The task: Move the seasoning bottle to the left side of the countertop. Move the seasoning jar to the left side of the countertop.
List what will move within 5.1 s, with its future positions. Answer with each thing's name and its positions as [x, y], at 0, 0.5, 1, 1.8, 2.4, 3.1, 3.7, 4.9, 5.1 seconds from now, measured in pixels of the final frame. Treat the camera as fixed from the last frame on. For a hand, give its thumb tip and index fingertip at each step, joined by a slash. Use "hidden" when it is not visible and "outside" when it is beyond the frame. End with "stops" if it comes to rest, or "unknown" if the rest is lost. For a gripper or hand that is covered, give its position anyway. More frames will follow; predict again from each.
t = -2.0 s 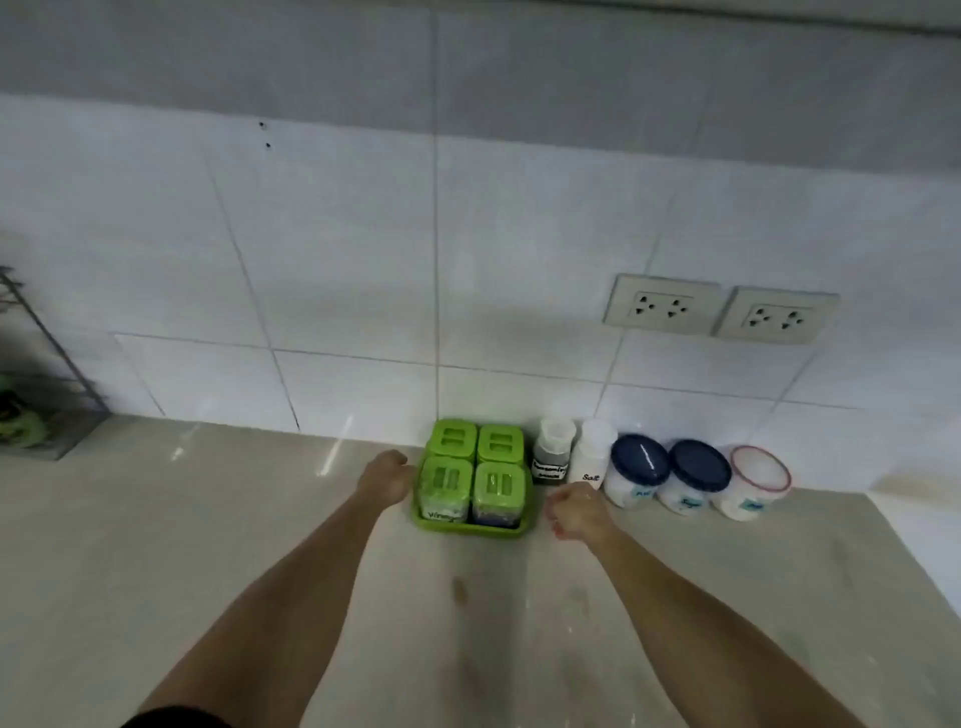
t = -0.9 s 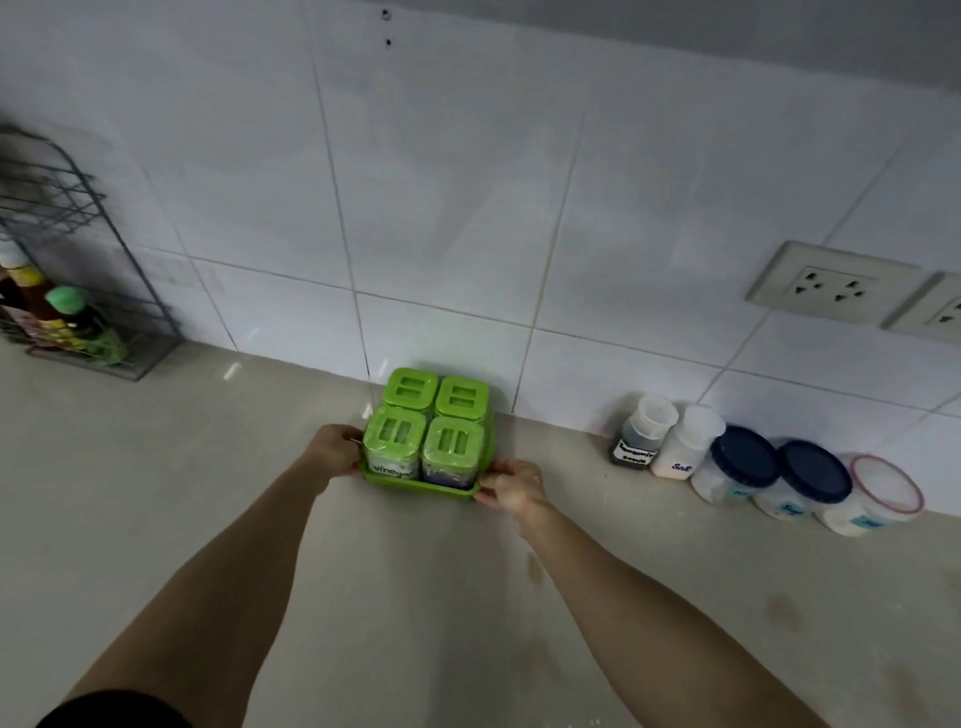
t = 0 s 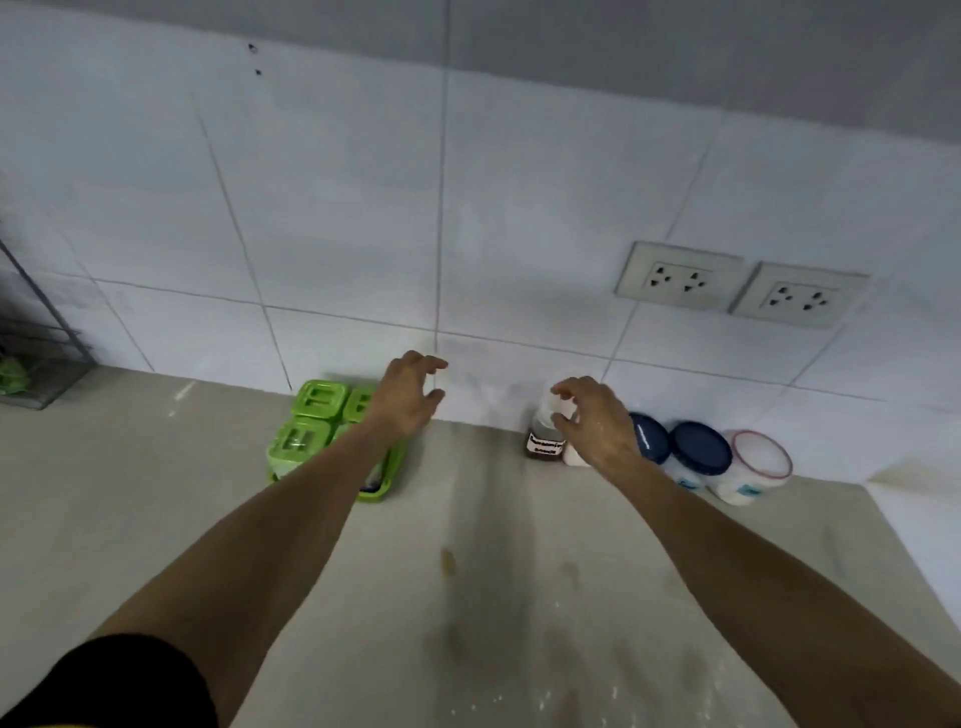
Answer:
clear bottle of dark seasoning: [545, 431] [561, 431] [502, 472] [259, 507] [264, 500] stops
white salt bottle: [575, 453] [588, 434] [556, 457] [310, 519] [321, 508] stops
white jar with blue lid: [649, 441] [649, 441] [649, 441] [649, 441] [649, 441] [649, 441] [643, 447] [259, 601] [244, 575]
white jar with blue lid: [695, 456] [695, 456] [695, 456] [695, 456] [695, 456] [695, 456] [684, 456] [343, 589] [318, 586]
left hand: [436, 394]/[441, 366] [563, 428]/[562, 388] [508, 457]/[503, 419] [245, 511]/[265, 463] [291, 473]/[300, 431] [635, 480]/[614, 427] [668, 463]/[632, 414] [260, 651]/[244, 554] [240, 626]/[222, 536]
right hand: [555, 415]/[553, 392] [595, 432]/[589, 390] [554, 459]/[553, 412] [295, 522]/[310, 469] [367, 535]/[392, 456] [704, 491]/[721, 442] [686, 469]/[713, 427] [304, 644]/[357, 548] [276, 640]/[336, 550]

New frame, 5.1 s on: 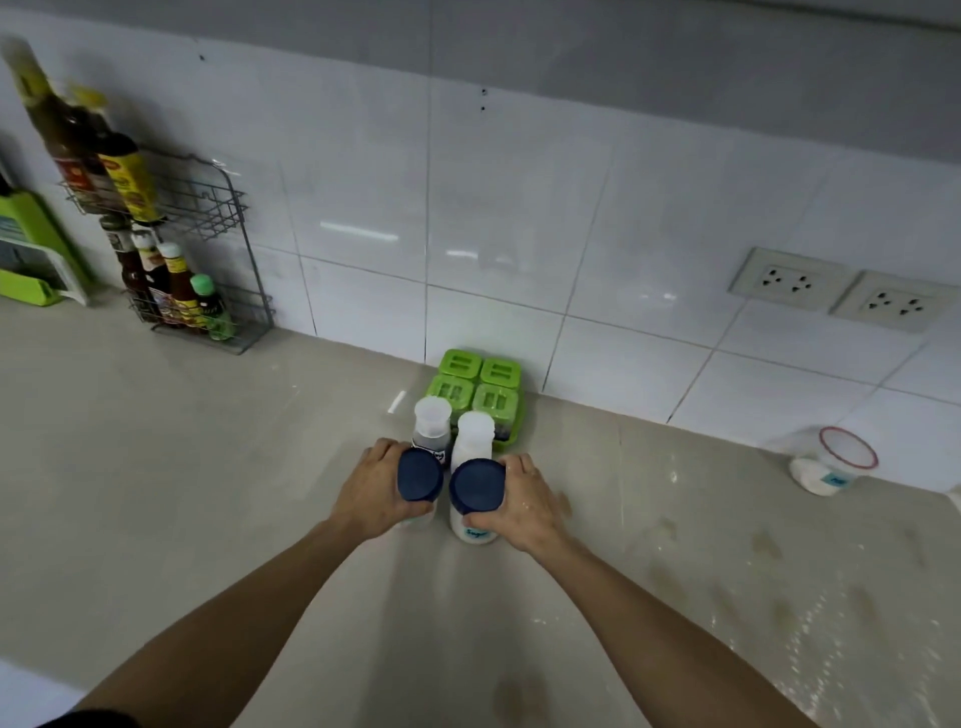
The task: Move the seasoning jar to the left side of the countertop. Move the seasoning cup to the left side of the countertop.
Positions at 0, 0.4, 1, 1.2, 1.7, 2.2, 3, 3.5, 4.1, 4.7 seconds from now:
clear seasoning cup with red rim: [833, 461] [833, 461] [833, 461] [833, 461] [819, 460] [779, 466] [498, 583] [423, 561] [429, 555] [429, 555]
left hand: [434, 509]/[413, 447] [437, 499]/[412, 443] [665, 505]/[649, 478] [670, 490]/[660, 456] [689, 473]/[662, 439] [686, 487]/[649, 450] [408, 644]/[387, 577] [373, 626]/[363, 567] [382, 633]/[381, 597] outside
right hand: [461, 523]/[496, 470] [462, 529]/[496, 468] [763, 521]/[775, 496] [816, 491]/[839, 469] [810, 451]/[855, 435] [772, 472]/[806, 438] [481, 627]/[496, 533] [396, 601]/[420, 528] [455, 593]/[479, 545] outside

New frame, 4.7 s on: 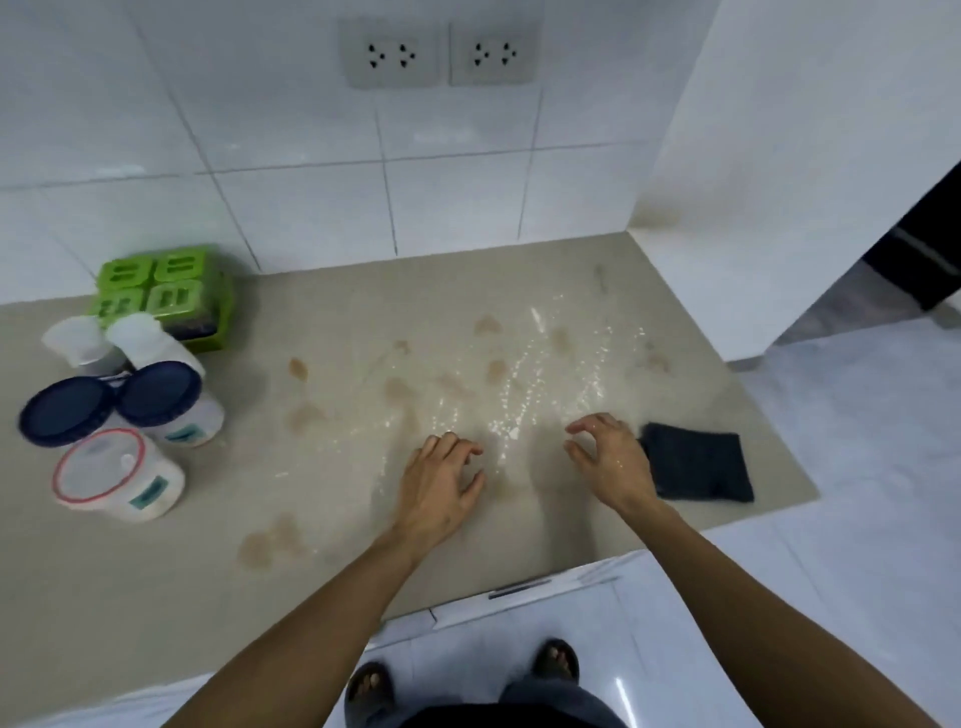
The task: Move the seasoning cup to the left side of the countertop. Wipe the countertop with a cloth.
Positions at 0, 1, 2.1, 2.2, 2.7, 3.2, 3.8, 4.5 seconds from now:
dark folded cloth: [697, 462] [617, 445] [316, 513] [327, 514] [300, 463] [352, 458] [408, 446] [455, 375]
left hand: [481, 470]/[478, 454] [601, 438]/[596, 426] [180, 556]/[189, 526] [154, 584]/[144, 545] [159, 586]/[131, 543] [157, 586]/[129, 542] [153, 584]/[128, 541] [254, 504]/[224, 464]
right hand: [569, 442]/[569, 432] [652, 432]/[662, 425] [267, 531]/[282, 484] [269, 547]/[280, 500] [232, 501]/[247, 454] [293, 490]/[311, 444] [352, 475]/[368, 430] [408, 382]/[421, 352]

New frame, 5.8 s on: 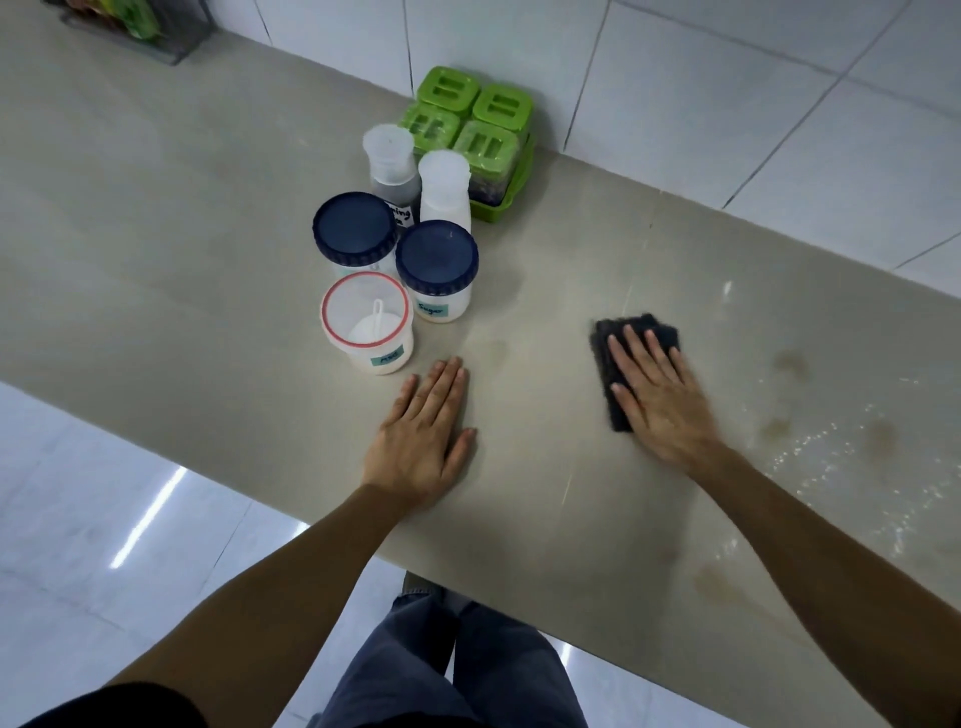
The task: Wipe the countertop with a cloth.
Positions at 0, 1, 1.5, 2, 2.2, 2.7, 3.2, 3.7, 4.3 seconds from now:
dark folded cloth: [635, 369] [487, 375] [577, 419] [602, 561] [773, 635] [791, 507] [859, 473] [827, 551] [754, 578]
left hand: [472, 425]/[459, 366] [389, 459]/[378, 399] [388, 461]/[379, 399] [513, 481]/[514, 418] [621, 505]/[613, 439] [638, 496]/[628, 432] stops
right hand: [618, 386]/[616, 343] [460, 387]/[471, 341] [535, 421]/[561, 380] [573, 578]/[589, 520] [738, 642]/[757, 586] [754, 521]/[770, 473] [824, 470]/[843, 430] [805, 562]/[800, 504] [744, 608]/[736, 547]

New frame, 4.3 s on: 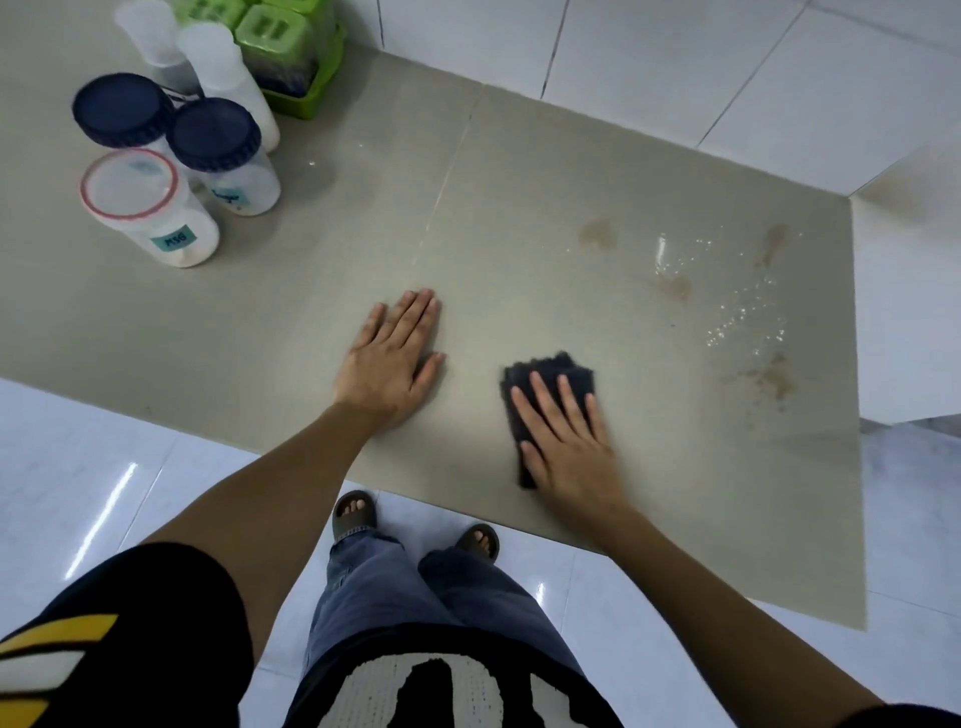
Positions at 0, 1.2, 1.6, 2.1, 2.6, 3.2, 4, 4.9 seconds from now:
dark folded cloth: [548, 414] [653, 257] [515, 269] [595, 194] [555, 256] [466, 122] [451, 222] [586, 431]
left hand: [436, 350]/[429, 300] [424, 270]/[413, 225] [425, 271]/[414, 224] [425, 269]/[412, 223] [403, 243]/[390, 198] [376, 235]/[364, 186] [370, 237]/[361, 191] [528, 318]/[523, 267]
right hand: [538, 441]/[534, 391] [619, 256]/[635, 224] [507, 300]/[501, 260] [566, 199]/[582, 170] [542, 274]/[543, 236] [429, 135]/[441, 106] [418, 247]/[429, 210] [553, 453]/[570, 402]

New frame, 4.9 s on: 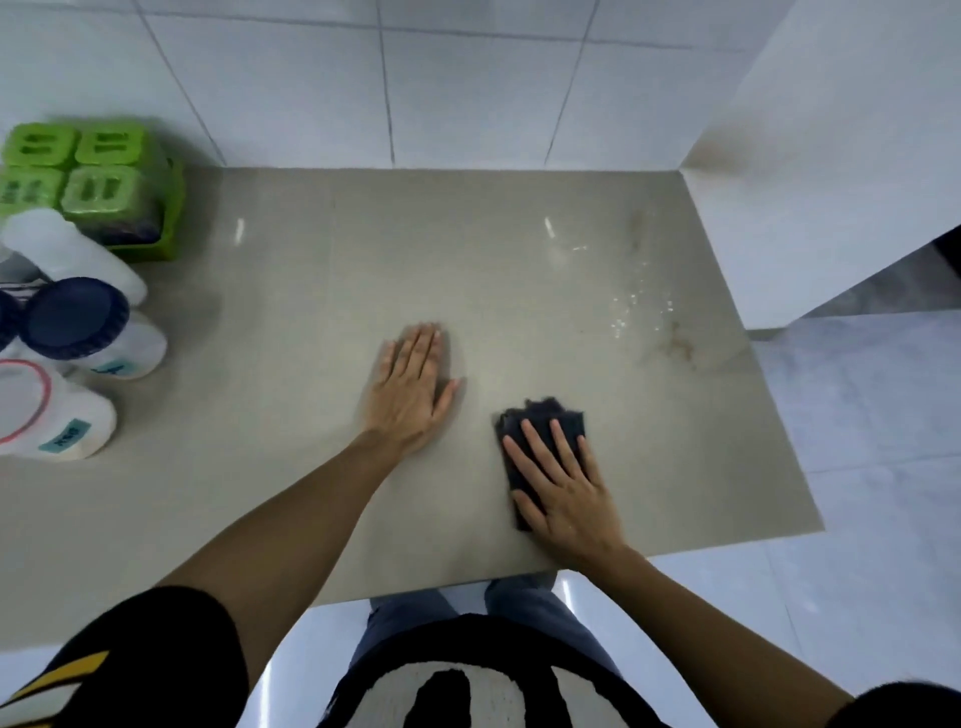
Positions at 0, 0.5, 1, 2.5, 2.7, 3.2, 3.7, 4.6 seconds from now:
dark folded cloth: [542, 458] [708, 358] [715, 363] [649, 349] [575, 348] [633, 395] [683, 269] [677, 259]
left hand: [453, 378]/[431, 330] [552, 376]/[527, 330] [552, 375]/[527, 330] [477, 427]/[446, 380] [471, 434]/[444, 386] [509, 382]/[476, 337] [539, 293]/[510, 255] [539, 292]/[511, 252]
right hand: [521, 490]/[519, 437] [670, 366]/[678, 329] [694, 383]/[688, 342] [622, 367]/[612, 328] [544, 380]/[533, 337] [624, 422]/[611, 379] [667, 279]/[669, 245] [661, 278]/[651, 246]

